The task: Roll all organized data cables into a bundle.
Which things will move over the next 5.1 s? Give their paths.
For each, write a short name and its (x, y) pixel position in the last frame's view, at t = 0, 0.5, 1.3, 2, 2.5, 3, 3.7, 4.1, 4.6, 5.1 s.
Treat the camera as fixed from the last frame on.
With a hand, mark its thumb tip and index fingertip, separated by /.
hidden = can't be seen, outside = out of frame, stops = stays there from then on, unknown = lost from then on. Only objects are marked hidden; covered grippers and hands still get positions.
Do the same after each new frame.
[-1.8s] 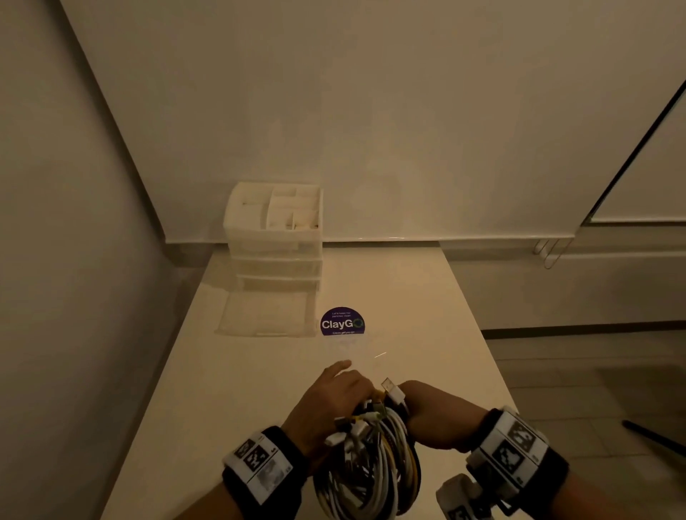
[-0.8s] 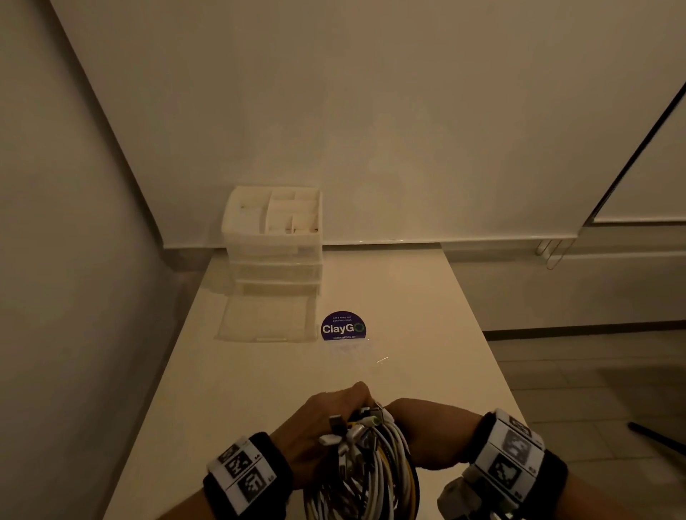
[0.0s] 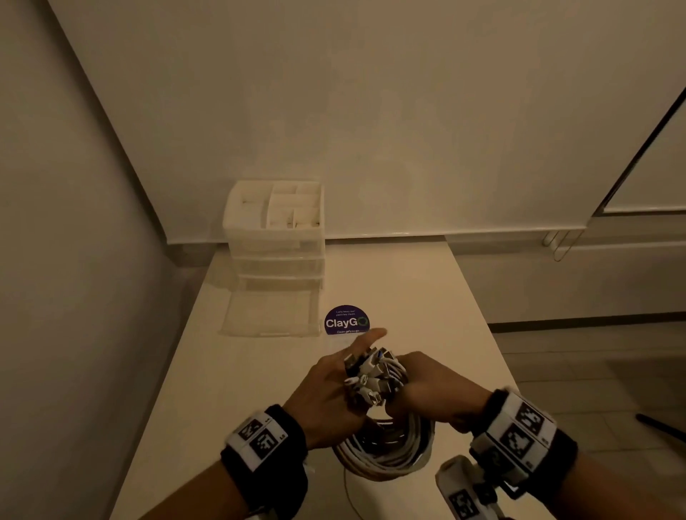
coiled bundle of data cables: (383, 420) (382, 422) (299, 253) (299, 345) (317, 405) (328, 394) (327, 393) (307, 339) (318, 347) (351, 394)
left hand: (372, 391)/(386, 333) (396, 403)/(398, 377) (295, 242)/(282, 227) (291, 334)/(305, 332) (292, 400)/(294, 391) (313, 365)/(331, 386) (315, 370)/(325, 369) (291, 310)/(317, 305) (319, 343)/(341, 333) (344, 382)/(345, 373)
right hand: (390, 411)/(386, 402) (390, 412)/(379, 402) (327, 447)/(327, 403) (356, 321)/(349, 328) (358, 383)/(333, 385) (362, 356)/(339, 377) (357, 343)/(346, 373) (442, 346)/(409, 358) (389, 366)/(382, 332) (384, 429)/(353, 388)

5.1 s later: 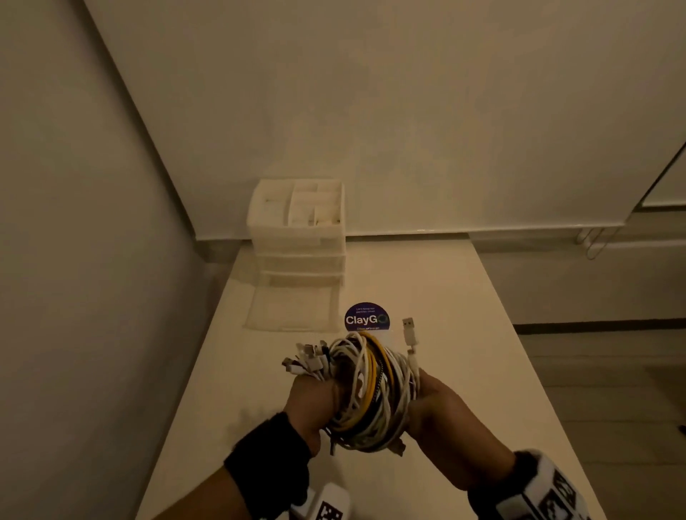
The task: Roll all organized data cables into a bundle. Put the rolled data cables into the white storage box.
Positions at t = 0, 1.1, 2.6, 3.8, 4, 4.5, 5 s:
coiled bundle of data cables: (368, 390) (309, 395) (296, 278) stops
left hand: (361, 378)/(362, 370) (312, 392)/(316, 388) (296, 289)/(303, 299) (295, 293)/(295, 278) (292, 292)/(292, 276) (296, 291)/(291, 276) (270, 289)/(277, 278)
right hand: (399, 425)/(369, 384) (352, 371)/(341, 380) (317, 285)/(342, 288) (310, 295)/(320, 280) (311, 294)/(317, 284) (314, 293)/(318, 280) (321, 280)/(347, 273)

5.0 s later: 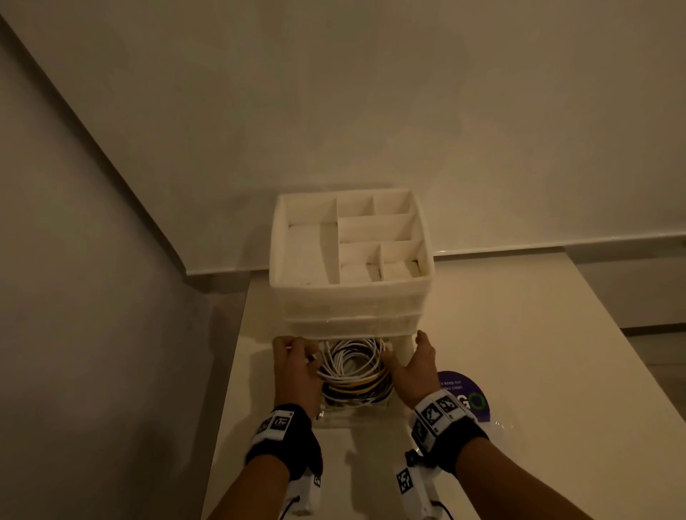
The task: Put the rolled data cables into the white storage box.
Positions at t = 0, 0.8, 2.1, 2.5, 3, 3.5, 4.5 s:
coiled bundle of data cables: (354, 370) (351, 367) (347, 341) (347, 341) (339, 333) (344, 339) hidden
translucent plastic drawer: (354, 384) (354, 384) (352, 375) (357, 360) (349, 354) (351, 356) (357, 351)
left hand: (305, 370)/(316, 356) (318, 362)/(297, 329) (308, 407)/(284, 322) (314, 382)/(297, 322) (334, 341)/(296, 309) (330, 338)/(293, 323) (318, 355)/(301, 333)
right hand: (382, 351)/(416, 332) (381, 335)/(396, 317) (414, 406)/(412, 320) (401, 376)/(409, 322) (372, 348)/(399, 312) (362, 339)/(404, 316) (400, 351)/(408, 322)

